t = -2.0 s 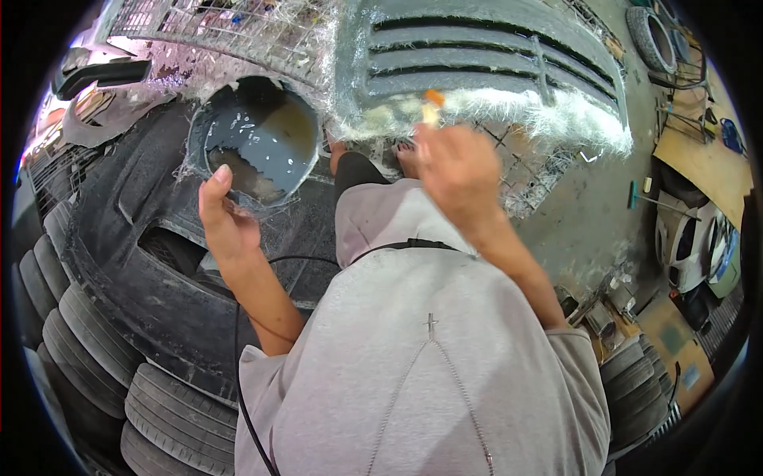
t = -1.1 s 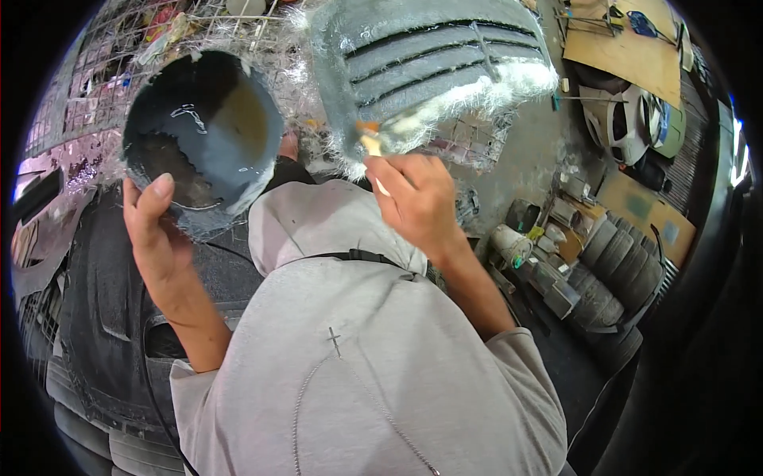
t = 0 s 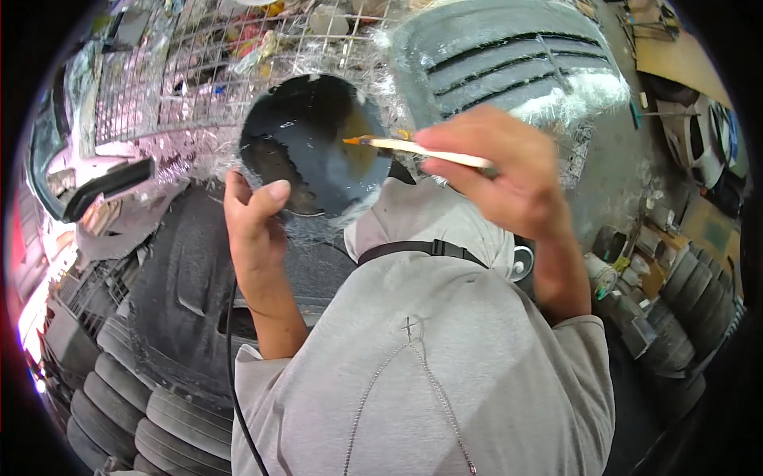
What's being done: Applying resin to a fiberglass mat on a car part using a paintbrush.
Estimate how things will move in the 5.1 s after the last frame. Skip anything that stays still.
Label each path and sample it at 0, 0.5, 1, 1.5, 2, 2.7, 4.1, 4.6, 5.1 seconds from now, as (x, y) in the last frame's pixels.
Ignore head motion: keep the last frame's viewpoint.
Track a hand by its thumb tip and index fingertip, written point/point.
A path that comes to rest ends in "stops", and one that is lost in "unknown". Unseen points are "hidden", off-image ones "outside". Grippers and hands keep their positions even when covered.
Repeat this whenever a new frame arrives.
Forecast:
dark gray resin bowl: (315, 150) (379, 139) (341, 118) (346, 119) (341, 119) (342, 118) (339, 112) (310, 114) (307, 118)
paintbrush with orange bristles: (411, 148) (510, 155) (521, 145) (511, 136) (476, 182) (484, 194) (524, 153) (498, 151) (451, 177)
left hand: (277, 185)/(263, 144) (342, 149)/(332, 120) (304, 133)/(294, 116) (307, 131)/(298, 117) (303, 134)/(293, 118) (301, 131)/(296, 117) (299, 126)/(292, 111) (264, 127)/(271, 116) (262, 133)/(268, 119)
right hand: (432, 163)/(428, 135) (542, 157)/(534, 152) (522, 158)/(526, 149) (528, 134)/(528, 131) (474, 214)/(473, 202) (495, 207)/(501, 194) (530, 165)/(534, 158) (513, 152)/(512, 148) (449, 195)/(449, 182)

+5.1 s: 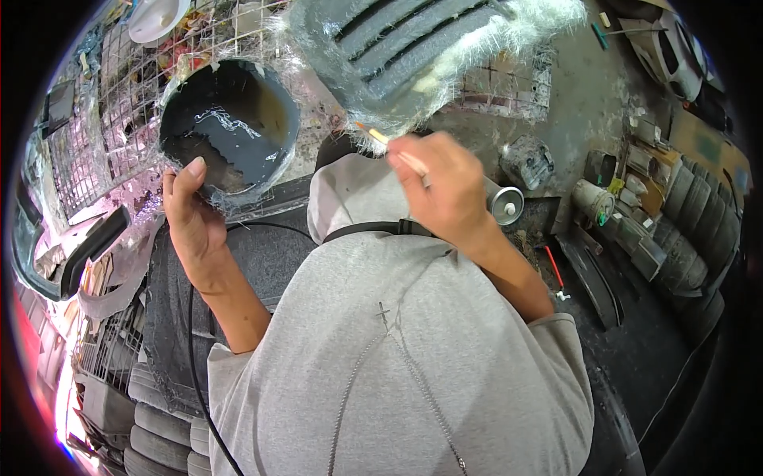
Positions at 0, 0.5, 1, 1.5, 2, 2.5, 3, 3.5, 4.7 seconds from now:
dark gray resin bowl: (229, 131) (232, 130) (236, 131) (236, 131) (240, 137) (238, 134) (238, 141) (234, 138) (308, 127)
paintbrush with orange bristles: (390, 145) (429, 100) (471, 79) (411, 144) (425, 102) (468, 83) (433, 109) (407, 123) (452, 64)
left hand: (189, 164)/(194, 146) (192, 163)/(198, 145) (201, 161)/(198, 143) (204, 162)/(201, 146) (206, 166)/(204, 150) (206, 168)/(200, 151) (206, 170)/(199, 156) (204, 167)/(194, 153) (280, 160)/(253, 138)
right hand: (394, 165)/(388, 151) (439, 120)/(438, 113) (485, 78)/(486, 74) (421, 160)/(424, 144) (427, 128)/(422, 118) (479, 86)/(480, 78) (469, 102)/(465, 95) (418, 141)/(413, 130) (488, 62)/(475, 55)

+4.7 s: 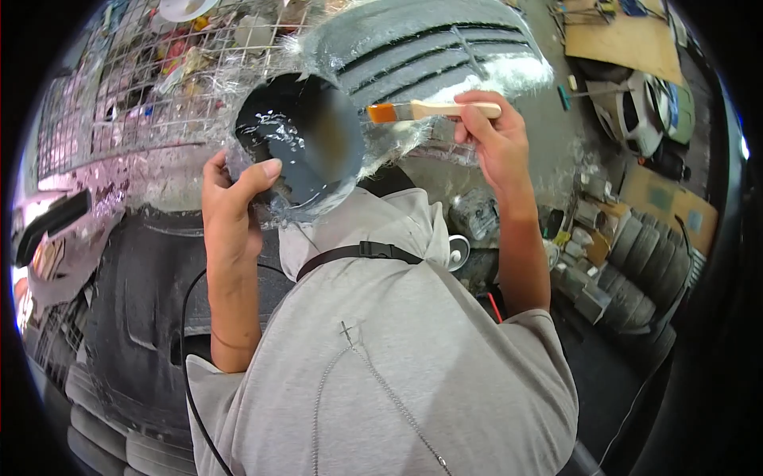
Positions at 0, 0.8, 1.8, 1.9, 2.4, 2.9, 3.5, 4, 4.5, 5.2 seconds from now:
dark gray resin bowl: (298, 144) (295, 231) (362, 151) (354, 153) (333, 164) (337, 171) (384, 147) (397, 127) (286, 124) (303, 80)
paintbrush with orange bristles: (430, 111) (459, 109) (457, 84) (450, 90) (462, 98) (476, 91) (502, 111) (455, 89) (493, 95) (476, 106)
left hand: (271, 166)/(244, 144) (285, 289)/(273, 259) (363, 176)/(305, 183) (352, 180)/(302, 184) (310, 210)/(299, 195) (329, 208)/(290, 202) (386, 170)/(317, 169) (396, 142)/(339, 139) (252, 158)/(247, 141) (259, 94)/(244, 74)
right hand: (460, 112)/(451, 105) (484, 120)/(481, 113) (480, 76)/(468, 71) (470, 85)/(461, 79) (480, 104)/(474, 97) (500, 98)/(494, 91) (521, 113)/(522, 101) (477, 74)/(464, 73) (502, 101)/(502, 96) (487, 109)/(487, 106)

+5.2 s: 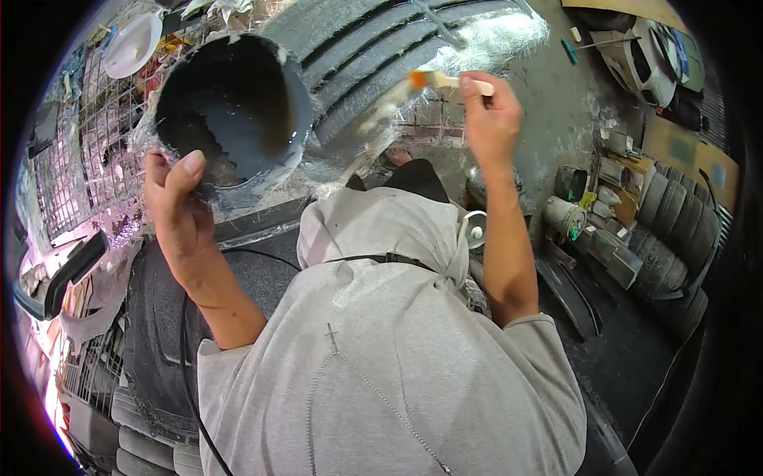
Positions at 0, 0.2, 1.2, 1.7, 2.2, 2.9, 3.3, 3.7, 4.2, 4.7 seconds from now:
dark gray resin bowl: (232, 119) (236, 120) (227, 140) (236, 141) (266, 138) (259, 118) (229, 121) (236, 125) (233, 130) (229, 129)
paintbrush with orange bristles: (449, 82) (415, 93) (458, 75) (399, 124) (443, 105) (402, 119) (363, 146) (408, 113) (370, 128) (406, 103)
left hand: (186, 158)/(177, 132) (196, 155)/(186, 127) (188, 176)/(177, 143) (195, 178)/(184, 148) (237, 173)/(204, 136) (221, 137)/(203, 120) (189, 149)/(179, 137) (201, 154)/(180, 136) stops
right hand: (463, 83)/(464, 79) (414, 117)/(413, 104) (455, 83)/(457, 76) (416, 120)/(413, 118) (469, 109)/(471, 101) (428, 115)/(424, 107) (378, 168)/(370, 162) (424, 126)/(422, 117) (383, 123)/(386, 117) (405, 121)/(403, 115)

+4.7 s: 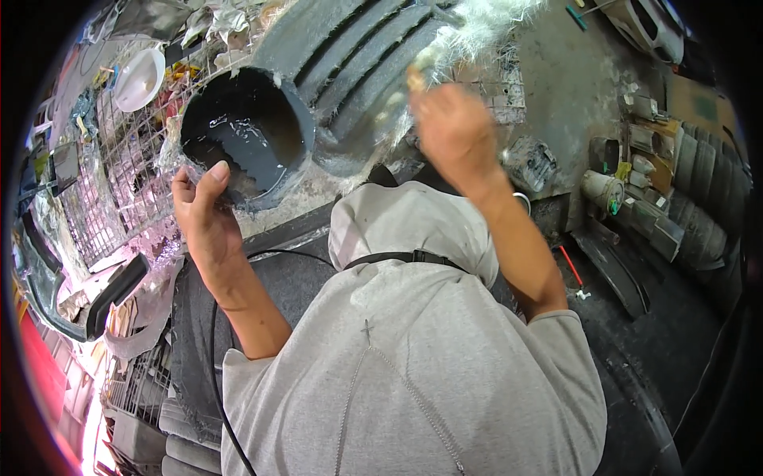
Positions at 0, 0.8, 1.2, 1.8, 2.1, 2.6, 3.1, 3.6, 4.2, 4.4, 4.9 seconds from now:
dark gray resin bowl: (247, 138) (262, 137) (265, 133) (327, 118) (300, 121) (287, 136) (282, 134) (323, 143) (395, 114) (368, 139) (325, 124)
paintbrush with orange bristles: (417, 87) (467, 57) (360, 178) (399, 114) (448, 65) (475, 51) (412, 98) (463, 46) (454, 35) (444, 28) (449, 50)
left hand: (218, 167)/(199, 154) (227, 165)/(214, 152) (228, 160)/(216, 146) (304, 139)/(262, 116) (272, 143)/(241, 127) (259, 161)/(230, 144) (247, 165)/(234, 146) (310, 185)/(269, 168) (401, 146)/(352, 155) (370, 172)/(327, 186) (308, 166)/(282, 170)
right hand: (420, 105)/(416, 99) (470, 54)/(472, 51) (373, 209)/(362, 198) (432, 102)/(421, 102) (467, 58)/(464, 59) (488, 44)/(490, 44) (438, 120)/(421, 111) (485, 69)/(483, 55) (467, 15)/(455, 18) (461, 17)/(452, 17) (479, 54)/(472, 47)

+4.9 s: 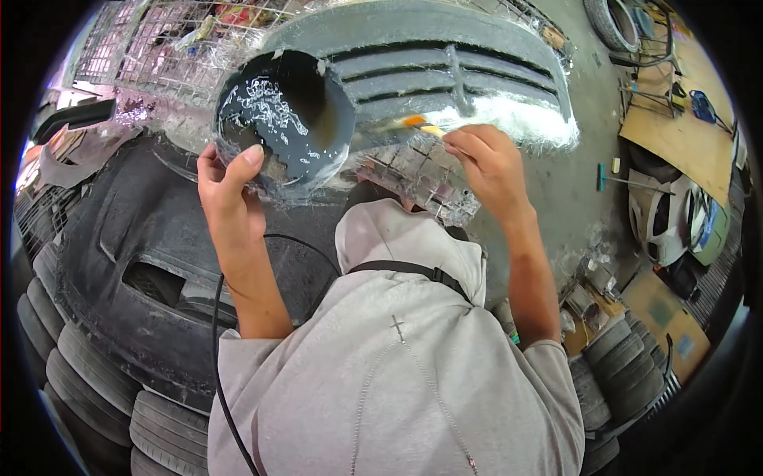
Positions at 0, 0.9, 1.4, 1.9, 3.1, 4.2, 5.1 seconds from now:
dark gray resin bowl: (285, 123) (354, 179) (373, 198) (402, 191) (357, 191) (362, 201) (370, 198)
paintbrush with orange bristles: (434, 131) (452, 95) (481, 103) (508, 162) (472, 120) (478, 127) (477, 139)
left hand: (245, 148)/(232, 135) (335, 208)/(322, 192) (358, 230)/(338, 220) (408, 213)/(339, 212) (351, 218)/(315, 212) (358, 228)/(317, 222) (362, 226)/(321, 222)
right hand: (456, 151)/(454, 141) (472, 82)/(465, 80) (498, 104)/(492, 95) (527, 172)/(535, 166) (489, 128)/(486, 120) (492, 139)/(493, 133) (494, 164)/(489, 155)

